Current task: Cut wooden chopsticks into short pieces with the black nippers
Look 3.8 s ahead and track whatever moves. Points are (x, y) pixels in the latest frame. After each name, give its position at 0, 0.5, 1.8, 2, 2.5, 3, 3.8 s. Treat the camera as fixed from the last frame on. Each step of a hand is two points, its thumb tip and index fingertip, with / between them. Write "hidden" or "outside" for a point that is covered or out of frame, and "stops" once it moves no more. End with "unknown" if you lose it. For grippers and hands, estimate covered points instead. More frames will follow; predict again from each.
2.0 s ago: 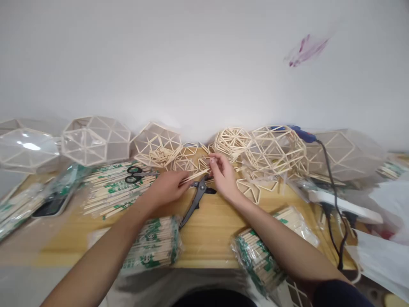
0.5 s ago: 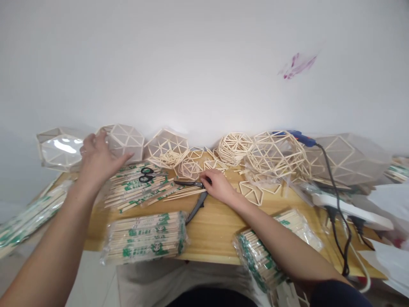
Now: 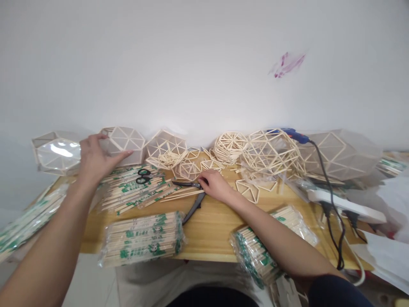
bunch of long wooden chopsticks: (180, 195) (180, 195) (196, 178) (188, 172) (180, 164) (174, 164) (190, 177)
left hand: (129, 152)/(106, 135) (139, 147)/(113, 134) (188, 187)/(185, 190) (188, 180)/(182, 186) (183, 169)/(179, 178) (178, 166)/(179, 175) (195, 182)/(182, 190)
right hand: (199, 180)/(197, 183) (201, 178)/(198, 180) (216, 170)/(216, 167) (217, 170)/(217, 167) (215, 171)/(212, 162) (210, 174)/(205, 170) (197, 170)/(195, 170)

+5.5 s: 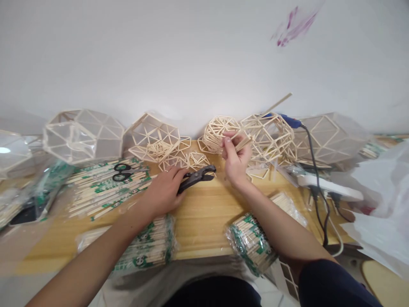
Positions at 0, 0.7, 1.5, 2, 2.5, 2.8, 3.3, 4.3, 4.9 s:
black nippers: (194, 178) (175, 175) (161, 158) (162, 157) (156, 157) (150, 152) (141, 150) (148, 153) (147, 153)
bundle of short wooden sticks: hidden (211, 154) (189, 171) (196, 177) (195, 168) (193, 171) hidden hidden (194, 173)
left hand: (180, 188)/(189, 172) (161, 172)/(174, 163) (167, 162)/(161, 166) (168, 163)/(159, 171) (165, 164)/(155, 172) (162, 161)/(158, 169) (157, 154)/(156, 160) stops

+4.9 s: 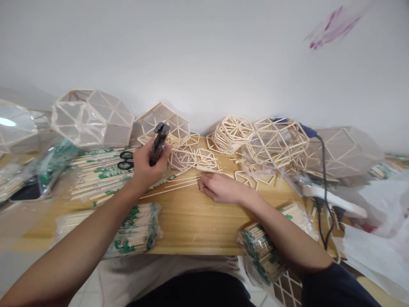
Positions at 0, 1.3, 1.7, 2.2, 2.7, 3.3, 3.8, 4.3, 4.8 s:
black nippers: (158, 143) (163, 145) (162, 145) (166, 150) (176, 158) (177, 155) (181, 156) (181, 155) (185, 156)
single wooden chopstick: hidden hidden hidden hidden hidden (208, 167) (203, 171) (221, 167) (221, 165)
left hand: (170, 147)/(164, 154) (171, 150)/(166, 157) (171, 150)/(165, 158) (175, 153)/(165, 162) (185, 162)/(180, 166) (183, 160)/(178, 161) (185, 163)/(179, 162) stops
right hand: (201, 187)/(203, 191) (204, 188)/(203, 194) (203, 189)/(202, 189) (214, 156)/(213, 156) (205, 164)/(197, 159) (201, 174)/(203, 173) (205, 184)/(205, 176) (209, 159)/(217, 167) (215, 152)/(208, 149)

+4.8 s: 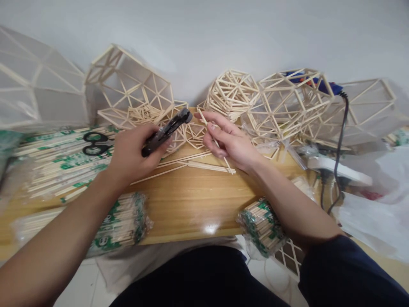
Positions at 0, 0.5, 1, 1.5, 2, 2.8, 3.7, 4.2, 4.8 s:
black nippers: (167, 132) (175, 138) (175, 138) (177, 140) (177, 139) (176, 142) (176, 140) (174, 138) (177, 139)
single wooden chopstick: (215, 141) (208, 140) (208, 141) (210, 142) (210, 144) (215, 148) (216, 156) (216, 156) (220, 165)
left hand: (169, 141)/(162, 142) (175, 145)/(173, 140) (176, 146)/(175, 135) (176, 147)/(173, 142) (177, 147)/(169, 149) (175, 148)/(169, 147) (176, 147)/(166, 155) (174, 145)/(165, 149) (169, 147)/(166, 136)
right hand: (206, 123)/(197, 121) (194, 139)/(192, 135) (197, 136)/(191, 138) (195, 136)/(194, 145) (195, 136)/(192, 143) (192, 140)/(197, 150) (193, 139)/(189, 151) (193, 138)/(193, 145) (195, 140)/(195, 143)

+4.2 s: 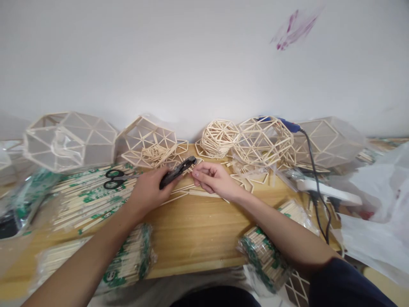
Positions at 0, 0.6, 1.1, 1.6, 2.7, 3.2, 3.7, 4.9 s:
single wooden chopstick: (210, 185) (214, 192) (215, 195) (215, 201) (212, 194) (205, 174) (204, 173) (200, 170)
left hand: (178, 177)/(171, 181) (173, 179)/(171, 169) (173, 178)/(170, 170) (173, 178)/(170, 170) (176, 179)/(173, 175) (177, 180)/(175, 174) (180, 180)/(178, 175) (173, 180)/(176, 166)
right hand: (192, 172)/(192, 177) (193, 173)/(194, 175) (193, 174)/(194, 175) (191, 176)/(197, 177) (191, 175)/(198, 176) (192, 174)/(198, 177) (191, 175)/(203, 178) (192, 177)/(199, 177)

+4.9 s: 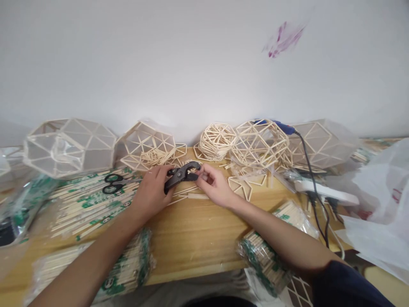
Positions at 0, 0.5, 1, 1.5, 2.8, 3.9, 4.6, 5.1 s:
black nippers: (181, 175) (180, 174) (181, 180) (174, 175) (173, 173) (108, 158) (85, 149) (90, 151)
single wooden chopstick: (199, 173) (199, 173) (199, 177) (209, 171) (212, 168) hidden hidden hidden
long wooden chopstick: hidden hidden hidden hidden hidden (167, 153) (157, 165) (159, 167)
left hand: (172, 183)/(175, 169) (173, 183)/(174, 170) (176, 187)/(180, 176) (175, 181)/(174, 173) (172, 180)/(171, 175) (142, 162)/(138, 163) (121, 158)/(115, 158) (125, 158)/(120, 160)
right hand: (190, 180)/(197, 180) (193, 176)/(199, 179) (189, 182)/(196, 182) (198, 168)/(202, 172) (204, 164)/(208, 170) (192, 188)/(190, 181) (193, 174)/(194, 176) (192, 179)/(192, 176)

